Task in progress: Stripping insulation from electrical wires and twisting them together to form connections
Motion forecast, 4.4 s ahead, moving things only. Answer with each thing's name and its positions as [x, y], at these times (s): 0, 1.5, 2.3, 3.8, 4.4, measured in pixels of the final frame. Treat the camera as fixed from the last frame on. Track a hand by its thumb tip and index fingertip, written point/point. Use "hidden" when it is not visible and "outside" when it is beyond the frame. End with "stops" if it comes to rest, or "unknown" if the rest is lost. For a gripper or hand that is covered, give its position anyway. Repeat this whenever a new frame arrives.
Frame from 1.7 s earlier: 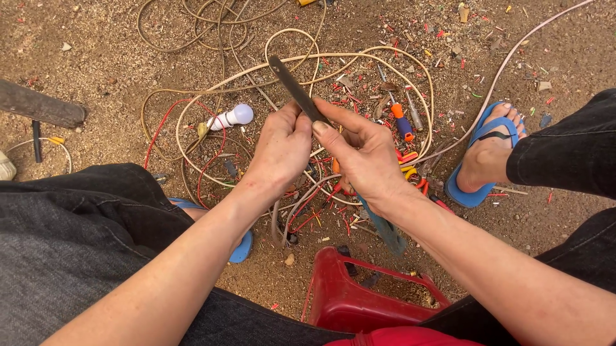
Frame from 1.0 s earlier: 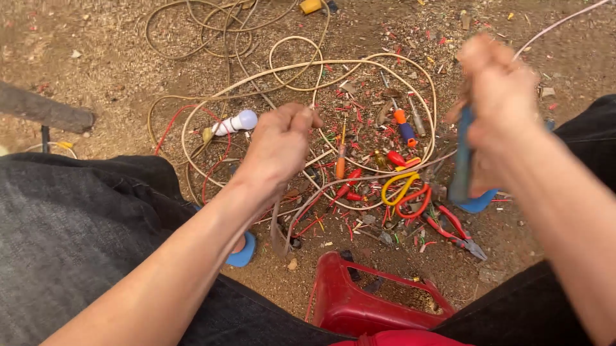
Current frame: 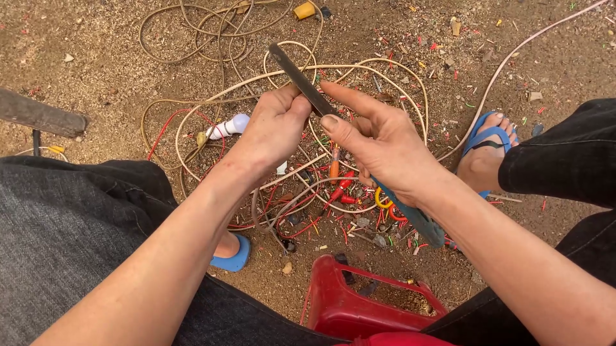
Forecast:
blue-handled knife: [345, 130] [343, 124] [341, 137] [342, 132] [396, 149]
left hand: [303, 98]/[324, 108] [314, 102]/[331, 104] [312, 113]/[321, 118] [314, 113]/[328, 113] [290, 114]/[316, 124]
right hand: [327, 125]/[323, 87] [329, 123]/[323, 93] [322, 134]/[320, 98] [332, 128]/[327, 103] [376, 95]/[378, 81]

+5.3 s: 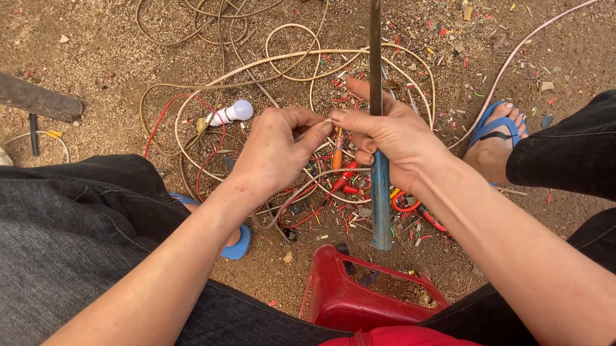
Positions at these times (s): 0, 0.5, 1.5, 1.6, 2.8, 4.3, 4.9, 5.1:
blue-handled knife: [378, 135] [406, 122] [407, 121] [407, 119] [390, 125] [366, 143] stops
pinkish-grey electrical cable: [294, 197] [305, 204] [314, 184] [314, 184] [304, 185] [337, 182] stops
left hand: [323, 130]/[325, 133] [353, 103]/[365, 115] [359, 107]/[368, 123] [360, 103]/[370, 121] [352, 105]/[359, 126] [322, 100]/[314, 81] [330, 107]/[310, 83] [328, 110]/[302, 87]
right hand: [339, 118]/[347, 84] [365, 89]/[385, 68] [365, 90]/[377, 74] [367, 86]/[380, 67] [357, 84]/[368, 78] [335, 118]/[339, 116] stops

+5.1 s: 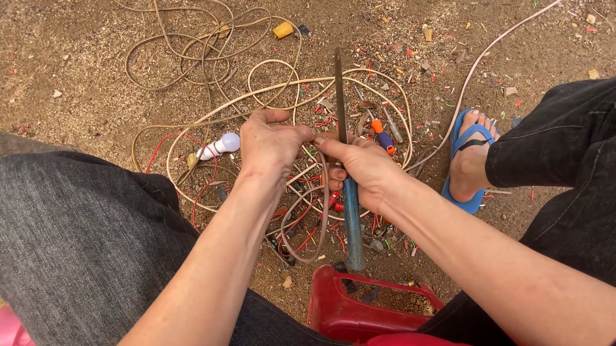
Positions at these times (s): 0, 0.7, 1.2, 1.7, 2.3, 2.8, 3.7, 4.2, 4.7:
blue-handled knife: [346, 165] [347, 168] [346, 169] [361, 154] [356, 163] [354, 168] [353, 189] [343, 191] [333, 192]
pinkish-grey electrical cable: [325, 202] [324, 199] [323, 202] [299, 211] [306, 202] [313, 207] [324, 202] [317, 204] [314, 188]
left hand: [307, 136]/[281, 118] [311, 139]/[287, 123] [313, 141]/[294, 123] [327, 145]/[329, 147] [321, 155]/[325, 162] [323, 159]/[323, 168] [323, 173]/[323, 174] [307, 167]/[315, 170] [302, 166]/[306, 164]
right hand: [316, 139]/[322, 140] [326, 139]/[329, 140] [328, 141]/[326, 143] [334, 131]/[339, 132] [329, 146]/[338, 149] [328, 152]/[338, 157] [329, 168]/[340, 165] [313, 161]/[318, 167] [313, 161]/[315, 168]

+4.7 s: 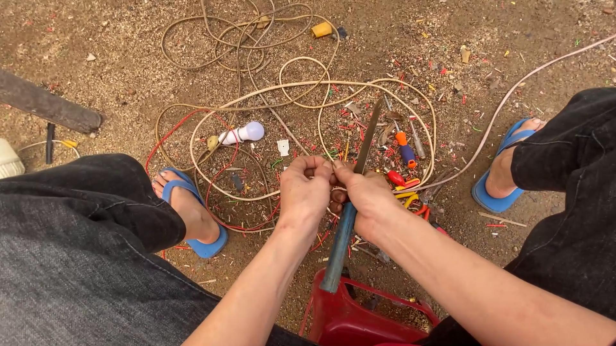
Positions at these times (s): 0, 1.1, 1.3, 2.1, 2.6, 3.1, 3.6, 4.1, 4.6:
blue-handled knife: [352, 197] [352, 177] [351, 176] [353, 173] [358, 171] [349, 185] [354, 186] [354, 189] [357, 193]
pinkish-grey electrical cable: [335, 190] [316, 210] [317, 210] [324, 212] [300, 217] [294, 217] [292, 226] stops
left hand: [328, 168]/[331, 166] [309, 143]/[318, 136] [308, 142]/[318, 138] [307, 142]/[315, 138] [321, 151]/[324, 150] [293, 147]/[315, 153] [307, 152]/[321, 152] [309, 155]/[324, 154] [309, 152]/[326, 152]
right hand: [338, 164]/[338, 171] [329, 144]/[328, 150] [327, 141]/[326, 149] [324, 146]/[328, 143] [335, 131]/[332, 137] [332, 131]/[309, 152] [331, 126]/[319, 158] [330, 131]/[319, 162] [334, 139]/[323, 163]

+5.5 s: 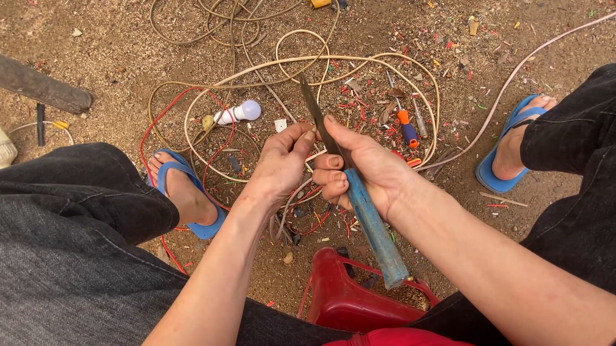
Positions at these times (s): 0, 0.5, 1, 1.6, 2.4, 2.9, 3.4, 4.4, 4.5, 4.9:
blue-handled knife: [349, 173] [352, 171] [353, 171] [359, 164] [377, 148] [390, 148] [397, 139] [381, 153] [396, 145] [388, 132]
pinkish-grey electrical cable: [286, 207] [286, 207] [287, 208] [288, 208] [295, 205] [294, 207] [288, 210] [339, 174] [314, 184] [297, 211]
left hand: [306, 133]/[326, 132] [310, 138]/[328, 140] [310, 132]/[327, 137] [306, 122]/[326, 123] [320, 124]/[338, 136] [333, 134]/[345, 149] [344, 140]/[353, 156] [329, 130]/[346, 141] [318, 122]/[338, 131] [327, 123]/[347, 136]
right hand: [331, 113]/[312, 140] [335, 113]/[316, 137] [331, 109]/[316, 136] [345, 94]/[317, 121] [342, 117]/[364, 104] [353, 131]/[361, 104] [354, 123]/[360, 99] [353, 117]/[367, 107] [374, 113]/[384, 100] [350, 119]/[362, 96]

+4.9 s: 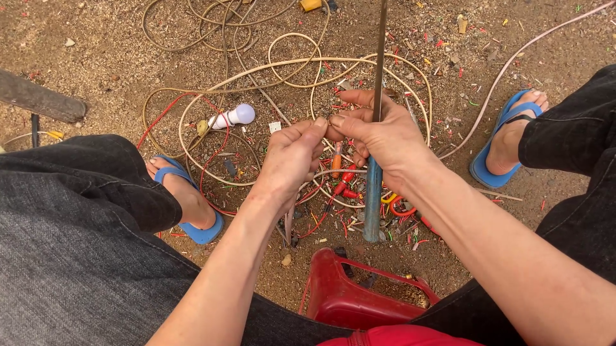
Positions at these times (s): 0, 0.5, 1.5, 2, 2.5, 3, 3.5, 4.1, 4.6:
blue-handled knife: [375, 130] [375, 149] [399, 186] [391, 185] [402, 204] stops
pinkish-grey electrical cable: [292, 210] [307, 181] [290, 169] [309, 154] [305, 186] [312, 193] [311, 192] [300, 211] [296, 201]
left hand: [317, 124]/[337, 136] [331, 139]/[327, 134] [283, 144]/[285, 141] [304, 146]/[304, 145] [298, 148]/[300, 139] [316, 150]/[326, 144] [320, 144]/[328, 141] [320, 141]/[326, 145] [329, 150]/[326, 148]
right hand: [339, 119]/[350, 98] [338, 134]/[344, 119] [388, 182]/[402, 172] [383, 182]/[399, 165] [353, 120]/[339, 106] [348, 140]/[337, 120] [342, 140]/[338, 131] [340, 145]/[334, 140] [339, 150]/[335, 163]

